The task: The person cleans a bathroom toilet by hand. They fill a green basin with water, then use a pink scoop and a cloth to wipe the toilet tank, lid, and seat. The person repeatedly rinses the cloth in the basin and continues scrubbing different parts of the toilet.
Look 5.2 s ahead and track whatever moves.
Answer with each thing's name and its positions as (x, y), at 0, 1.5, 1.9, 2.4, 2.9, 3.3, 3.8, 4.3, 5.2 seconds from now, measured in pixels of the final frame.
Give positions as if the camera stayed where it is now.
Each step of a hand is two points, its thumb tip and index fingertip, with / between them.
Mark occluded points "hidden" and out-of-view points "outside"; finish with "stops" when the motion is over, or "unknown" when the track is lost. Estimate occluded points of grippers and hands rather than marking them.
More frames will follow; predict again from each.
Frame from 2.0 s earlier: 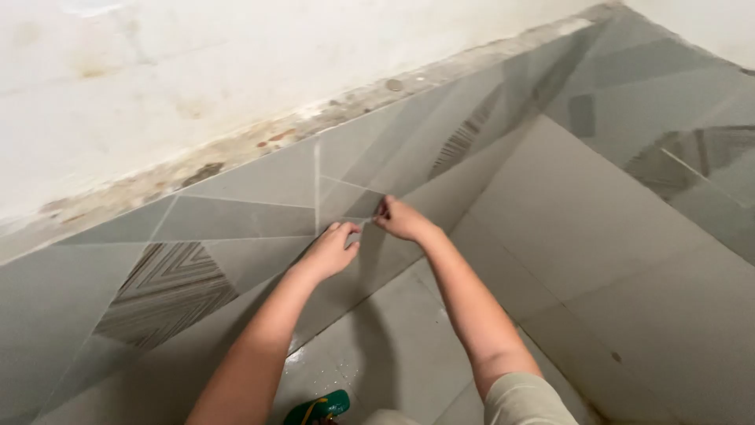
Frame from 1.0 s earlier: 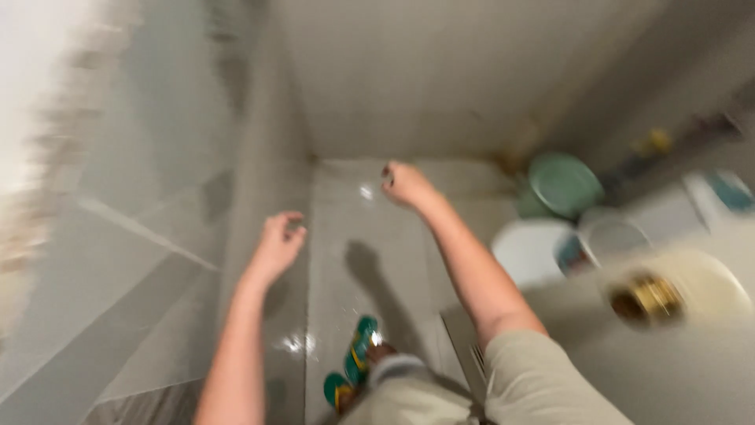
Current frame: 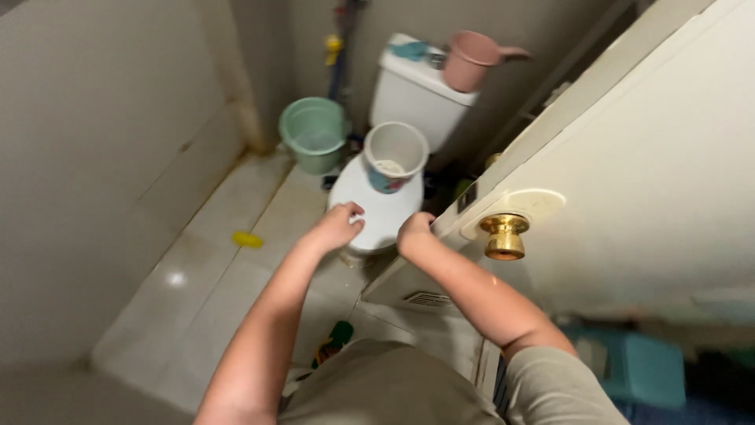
cream door with brass knob: (590, 213) outside outside (631, 413) stops
mint green basin: (314, 132) (314, 132) (314, 132) (314, 132) (314, 132) (314, 132) (314, 132) (369, 140) (342, 184)
yellow faucet handle: (334, 46) (334, 46) (334, 46) (334, 46) (334, 46) (334, 46) (389, 66) (409, 70) (409, 70)
left hand: (361, 221)/(358, 212) outside outside/(607, 417) (464, 280)/(466, 271) (338, 161)/(340, 158) (344, 139)/(344, 137) (336, 138)/(333, 143) (344, 126)/(344, 131) (343, 158)/(341, 161)
right hand: (411, 242)/(413, 236) outside outside (570, 318)/(564, 325) (413, 184)/(414, 182) (399, 117)/(391, 111) (386, 96)/(390, 81) (364, 175)/(366, 161) (340, 174)/(342, 170)

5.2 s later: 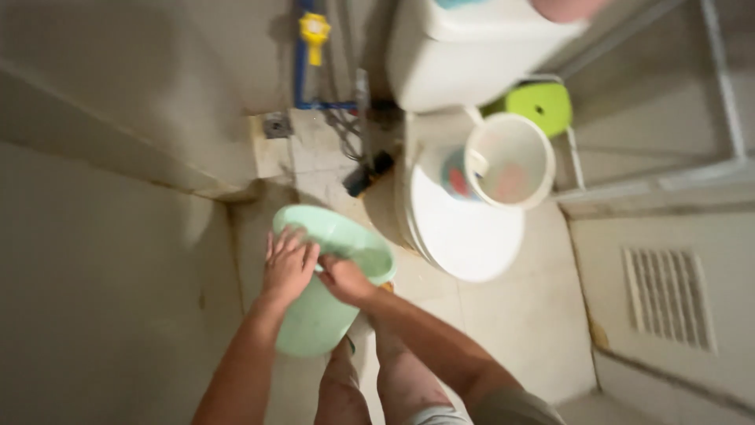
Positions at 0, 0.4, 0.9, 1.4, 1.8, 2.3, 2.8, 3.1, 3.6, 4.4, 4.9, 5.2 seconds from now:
mint green basin: (328, 277) (330, 402) outside outside outside (397, 381) (339, 254) (327, 182) (325, 143) (312, 150) stops
small floral bucket: (501, 163) (501, 163) (501, 163) (501, 163) (501, 163) (501, 163) (501, 163) (501, 163) (501, 163) (493, 158) (406, 142) (311, 128)
left hand: (314, 251)/(309, 248) (397, 342)/(374, 351) (517, 416)/(488, 417) outside (521, 394)/(503, 401) (384, 283)/(372, 295) (345, 246)/(333, 259) (325, 222)/(320, 218) (320, 202)/(309, 185) (348, 232)/(344, 215) (318, 239)/(308, 223) (269, 245)/(255, 232)
right hand: (320, 273)/(319, 260) (391, 381)/(389, 369) outside outside outside (426, 317)/(432, 315) (369, 285)/(368, 275) (364, 225)/(355, 224) (357, 184)/(349, 182) (462, 210)/(459, 200) (415, 207)/(406, 197) (334, 161)/(323, 159)

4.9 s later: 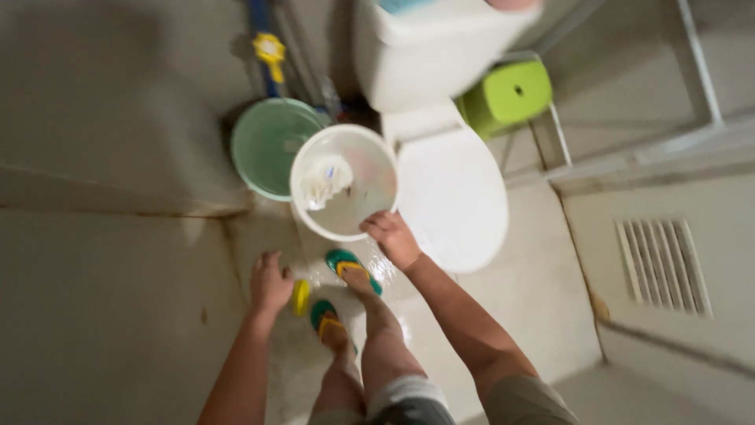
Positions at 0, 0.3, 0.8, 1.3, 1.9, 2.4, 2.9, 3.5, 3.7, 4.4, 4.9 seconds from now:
small floral bucket: (344, 182) (259, 164) (228, 143) (294, 184) (309, 230) (343, 240) (439, 226) (561, 113) (553, 102) stops
left hand: (286, 267)/(276, 251) (235, 279)/(222, 266) (221, 265)/(209, 253) (241, 264)/(231, 250) (202, 254)/(236, 238) (231, 240)/(279, 214) (383, 198)/(389, 197) (473, 181)/(428, 163) (474, 189)/(427, 173) (477, 188)/(430, 170) (432, 168)/(415, 163)
right hand: (375, 235)/(363, 226) (296, 187)/(284, 186) (276, 175)/(266, 173) (320, 226)/(308, 219) (366, 238)/(341, 239) (409, 254)/(379, 248) (487, 255)/(476, 252) (579, 149)/(575, 148) (562, 119)/(566, 120) (543, 77)/(572, 45) (544, 55)/(541, 39)

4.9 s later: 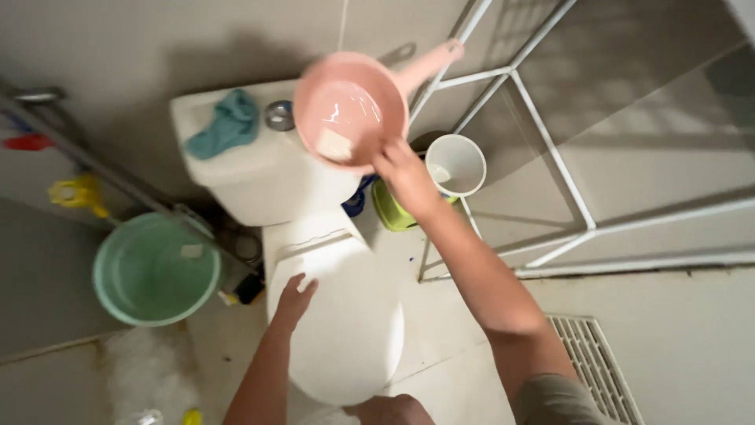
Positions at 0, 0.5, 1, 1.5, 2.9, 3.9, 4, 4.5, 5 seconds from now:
pink water scoop: (352, 112) (292, 364) outside outside (363, 256) (299, 234) (326, 228) (377, 220) (382, 219)
blue cloth: (225, 124) (225, 124) (225, 124) (225, 124) (225, 124) (397, 129) (449, 140) outside outside
left hand: (318, 279)/(304, 271) (261, 384)/(257, 327) outside/(211, 412) outside (327, 261)/(330, 215) (256, 228)/(273, 194) (283, 227)/(299, 191) (332, 225)/(350, 182) (346, 225)/(360, 175)
right hand: (384, 171)/(374, 156) outside/(315, 405) outside outside (336, 284)/(324, 263) (391, 133)/(406, 121) (431, 143)/(437, 153) (697, 104)/outside (371, 210)/(369, 199)

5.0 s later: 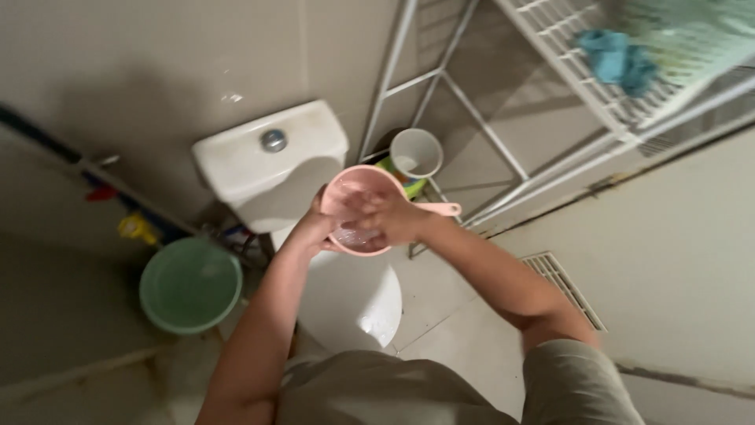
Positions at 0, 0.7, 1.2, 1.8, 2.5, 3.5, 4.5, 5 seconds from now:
pink water scoop: (363, 210) (316, 221) (352, 251) (391, 310) (403, 310) (381, 284) stops
gray scrubbing cloth: hidden hidden hidden (424, 323) (424, 323) (411, 278) (258, 191) (254, 181)
left hand: (339, 220)/(340, 182) (290, 233)/(285, 195) (319, 263)/(330, 222) (360, 326)/(356, 294) (369, 301)/(369, 279) (353, 294)/(337, 280) (217, 185)/(197, 179) (219, 187)/(195, 179)
right hand: (354, 205)/(351, 198) (304, 236)/(297, 216) (353, 252)/(353, 234) (483, 344)/(479, 338) (405, 337)/(407, 328) (422, 289)/(422, 275) (260, 208)/(256, 198) (252, 192)/(247, 172)

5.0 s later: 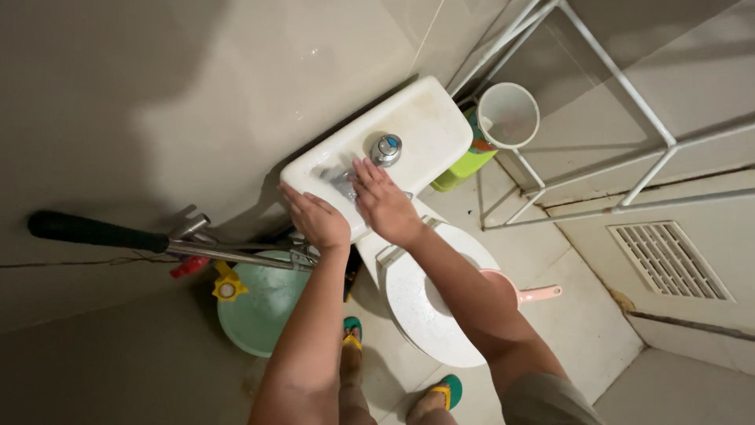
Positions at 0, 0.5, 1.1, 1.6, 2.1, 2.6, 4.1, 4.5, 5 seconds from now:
gray scrubbing cloth: (344, 179) (356, 131) (326, 184) (430, 151) (431, 102) (427, 98) (454, 122) (337, 151) (328, 152)
left hand: (308, 194)/(279, 182) (315, 199)/(283, 182) (318, 202)/(288, 183) (330, 186)/(306, 160) (347, 181)/(318, 155) (344, 177)/(322, 154) (321, 184)/(288, 170) (314, 189)/(288, 174) (304, 175)/(279, 176)
right hand: (352, 201)/(345, 175) (340, 158)/(366, 133) (341, 211)/(320, 189) (437, 171)/(435, 169) (430, 118)/(429, 89) (417, 117)/(417, 87) (440, 146)/(456, 128) (335, 181)/(341, 149) (331, 168)/(345, 135)

